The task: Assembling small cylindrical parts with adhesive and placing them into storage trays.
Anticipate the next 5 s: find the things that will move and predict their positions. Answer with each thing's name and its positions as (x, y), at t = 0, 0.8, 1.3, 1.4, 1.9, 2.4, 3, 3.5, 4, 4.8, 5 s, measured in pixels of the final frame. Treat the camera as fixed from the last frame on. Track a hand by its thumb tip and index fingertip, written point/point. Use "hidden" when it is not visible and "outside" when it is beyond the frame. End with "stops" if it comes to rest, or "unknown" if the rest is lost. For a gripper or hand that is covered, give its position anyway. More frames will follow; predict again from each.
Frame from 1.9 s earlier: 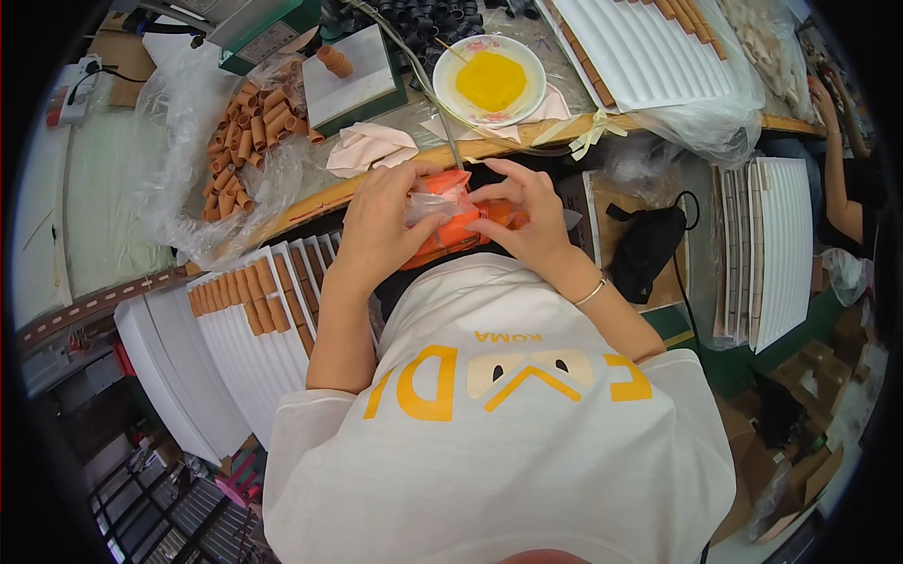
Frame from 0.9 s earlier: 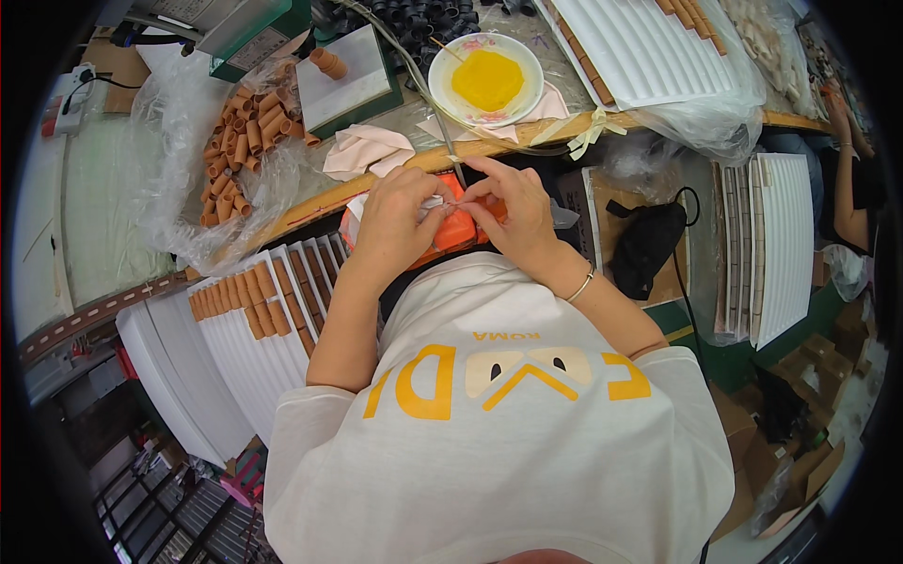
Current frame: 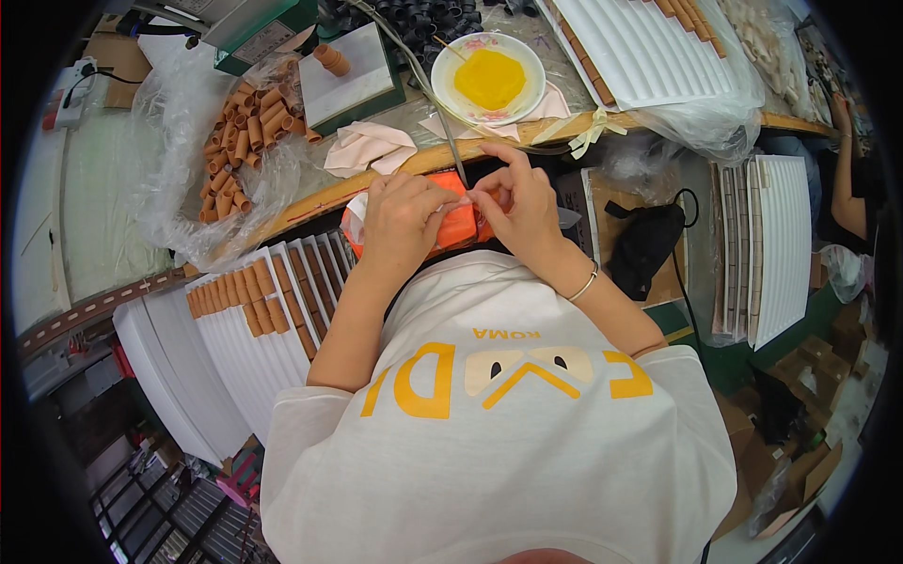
orange tissue pack: (447, 219) (445, 221) (445, 224) (445, 224) (446, 223) (446, 224) (428, 227) (430, 224) (444, 222) (448, 217) (450, 225)
left hand: (452, 210)/(454, 201) (446, 203)/(442, 201) (446, 208)/(442, 203) (443, 206)/(439, 202) (448, 205)/(442, 202) (448, 219)/(443, 201) (401, 204)/(391, 188) (404, 197)/(395, 192) (453, 218)/(449, 181) (447, 207)/(443, 200) (447, 212)/(442, 206)
right hand: (478, 200)/(484, 152) (478, 217)/(478, 208) (468, 205)/(467, 195) (467, 204)/(463, 178) (465, 207)/(469, 203) (467, 214)/(468, 205) (470, 211)/(471, 206) (467, 207)/(472, 184) (466, 208)/(471, 180) (472, 199)/(473, 188) (468, 205)/(471, 203)

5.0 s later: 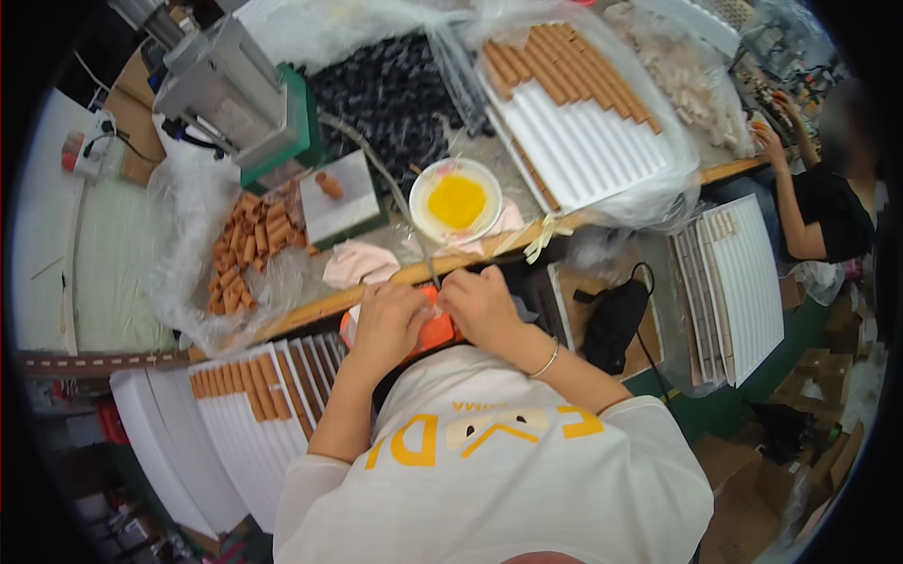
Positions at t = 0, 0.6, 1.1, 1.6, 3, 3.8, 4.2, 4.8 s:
orange tissue pack: (430, 323) (432, 320) (446, 314) (448, 313) (455, 322) stops
crumpled masking tape strip: (545, 235) (545, 235) (545, 235) (546, 229) (491, 250) (478, 285) (479, 292) hidden
left hand: (428, 313)/(424, 308) (427, 310)/(423, 303) (432, 312)/(427, 309) (436, 307)/(427, 300) (450, 246)/(453, 218) (480, 286)/(470, 288) (477, 295)/(470, 295) (509, 300)/(501, 300)
right hand: (445, 305)/(447, 304) (445, 307)/(449, 307) (508, 268)/(509, 265) (548, 235)/(544, 236) (531, 265)/(534, 270) (548, 246)/(553, 249) (510, 280)/(501, 279) (517, 273)/(523, 276)

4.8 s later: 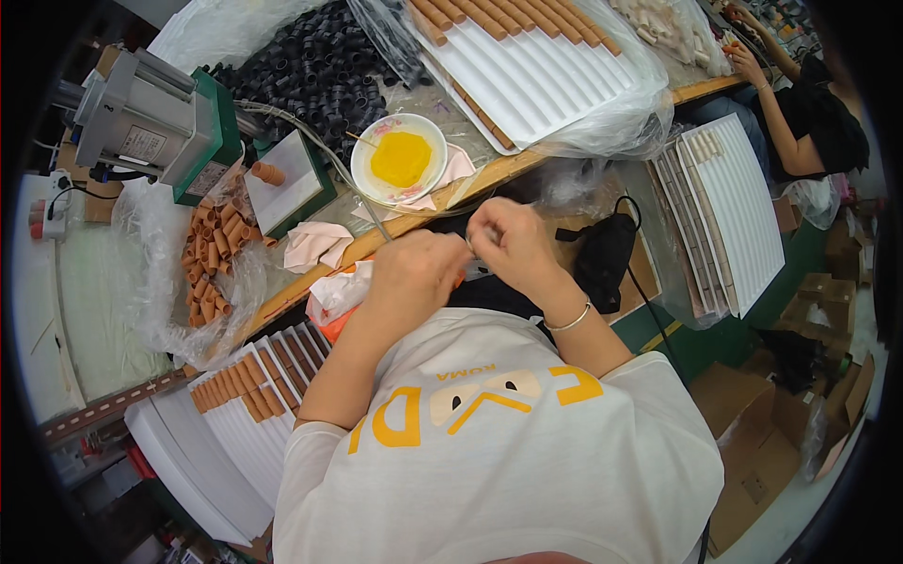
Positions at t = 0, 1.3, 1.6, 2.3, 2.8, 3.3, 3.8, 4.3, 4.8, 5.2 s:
orange tissue pack: (353, 306) (353, 306) (353, 306) (398, 286) (398, 286) (384, 289) stops
crumpled masking tape strip: hidden (467, 226) (504, 195) (495, 169) (488, 181) stops
small piece of masking tape: hidden hidden hidden hidden hidden (406, 248) (402, 274) stops
left hand: (467, 260)/(458, 261) (465, 247)/(458, 204) (379, 218)/(374, 192) (398, 285)/(397, 267) (399, 284)/(394, 276) (397, 290)/(382, 300) (394, 290)/(394, 282) (395, 285)/(393, 274) (391, 294)/(402, 281) (394, 294)/(404, 282)
right hand: (475, 229)/(483, 231) (487, 239)/(493, 206) (515, 187)/(533, 153) (498, 164)/(503, 136) (497, 167)/(495, 152) (414, 253)/(399, 234) (418, 265)/(397, 268) (425, 257)/(401, 259) (422, 266)/(399, 266) (417, 274)/(397, 264)

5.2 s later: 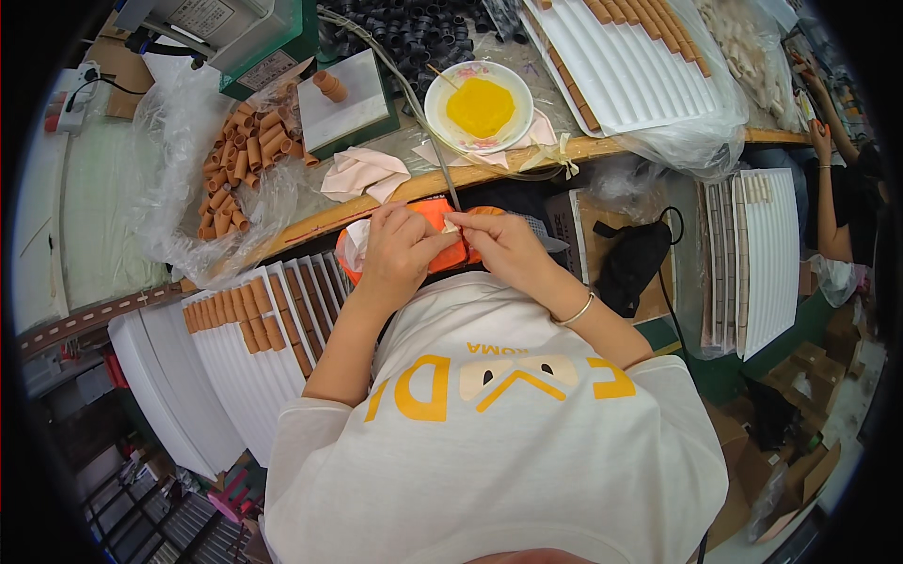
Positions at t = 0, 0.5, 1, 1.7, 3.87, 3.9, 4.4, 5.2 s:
orange tissue pack: (439, 237) (437, 237) (440, 239) (438, 240) (434, 240) (434, 240) (432, 241) (411, 244)
left hand: (437, 246)/(452, 236) (439, 246)/(448, 237) (438, 241)/(433, 245) (435, 240)/(425, 243) (418, 224)/(416, 218) (418, 224)/(415, 218) (417, 227)/(415, 223) (360, 234)/(351, 231)
right hand: (467, 231)/(447, 215) (472, 242)/(455, 220) (472, 240)/(457, 228) (471, 235)/(465, 212) (469, 228)/(469, 219) (465, 231)/(467, 220) stops

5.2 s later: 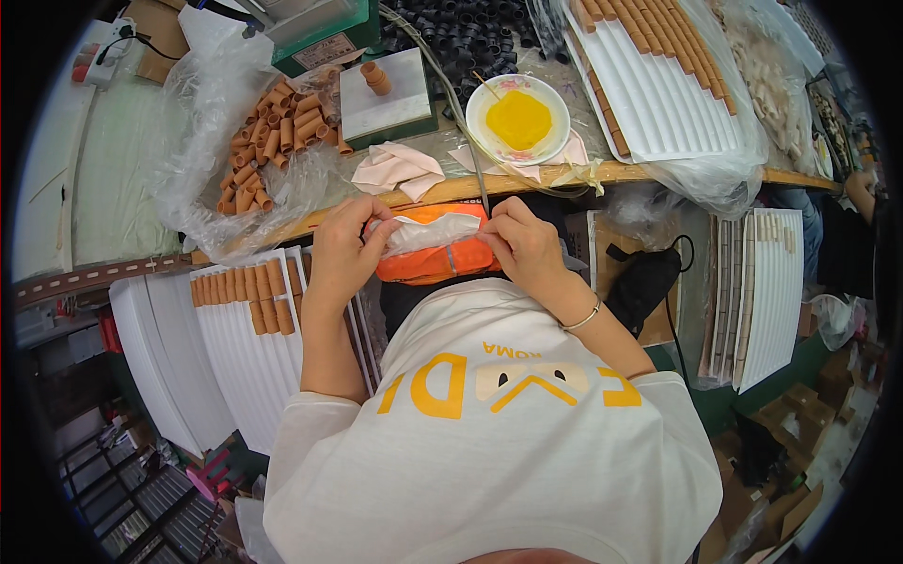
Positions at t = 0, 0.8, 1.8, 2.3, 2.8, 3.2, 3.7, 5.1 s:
orange tissue pack: (439, 244) (453, 244) (192, 281) hidden hidden hidden hidden outside
left hand: (387, 228)/(379, 224) (401, 258)/(387, 234) (373, 303)/(413, 254) (577, 379)/(632, 102) (701, 356)/(764, 64) unknown
right hand: (482, 239)/(491, 233) (567, 261)/(568, 247) unknown

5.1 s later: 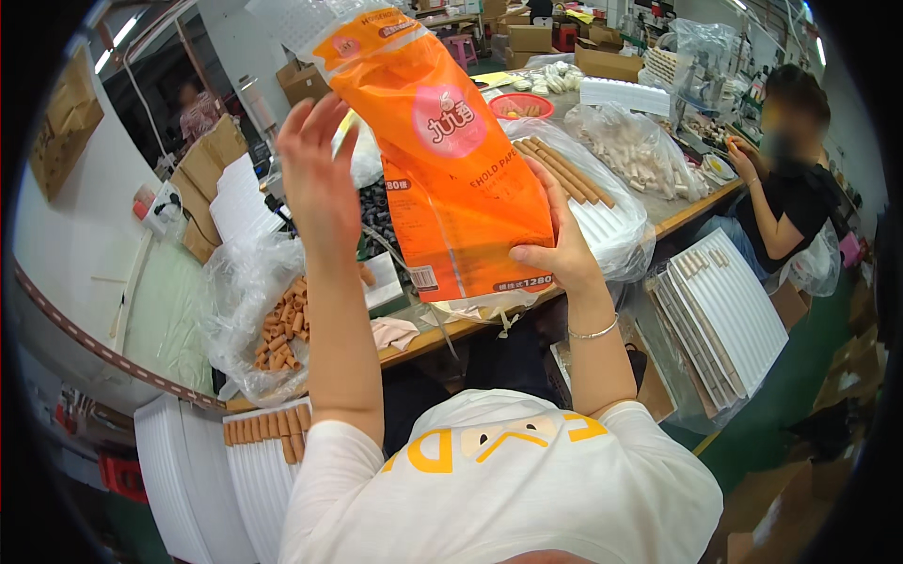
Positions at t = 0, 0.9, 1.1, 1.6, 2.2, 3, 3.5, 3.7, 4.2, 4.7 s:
orange tissue pack: (449, 162) (443, 165) (450, 165) (496, 148) (497, 163) (479, 142) (507, 156) (495, 148) (449, 108) (321, 118)
left hand: (280, 140)/(308, 100) (413, 220)/(425, 209) (395, 209)/(424, 197) (442, 235)/(452, 231) (467, 268)/(459, 243) (420, 224)/(404, 197) (437, 236)/(430, 214) (477, 238)/(454, 201) (448, 279)/(375, 195) (271, 313)/(244, 223)
right hand: (510, 255)/(526, 163) (488, 224)/(509, 168) (504, 205)/(502, 169) (548, 177)/(532, 160) (549, 172)/(519, 161) (509, 209)/(536, 169) (566, 194)/(523, 173) (563, 188)/(516, 172) (517, 243)/(540, 156) (465, 3)/outside

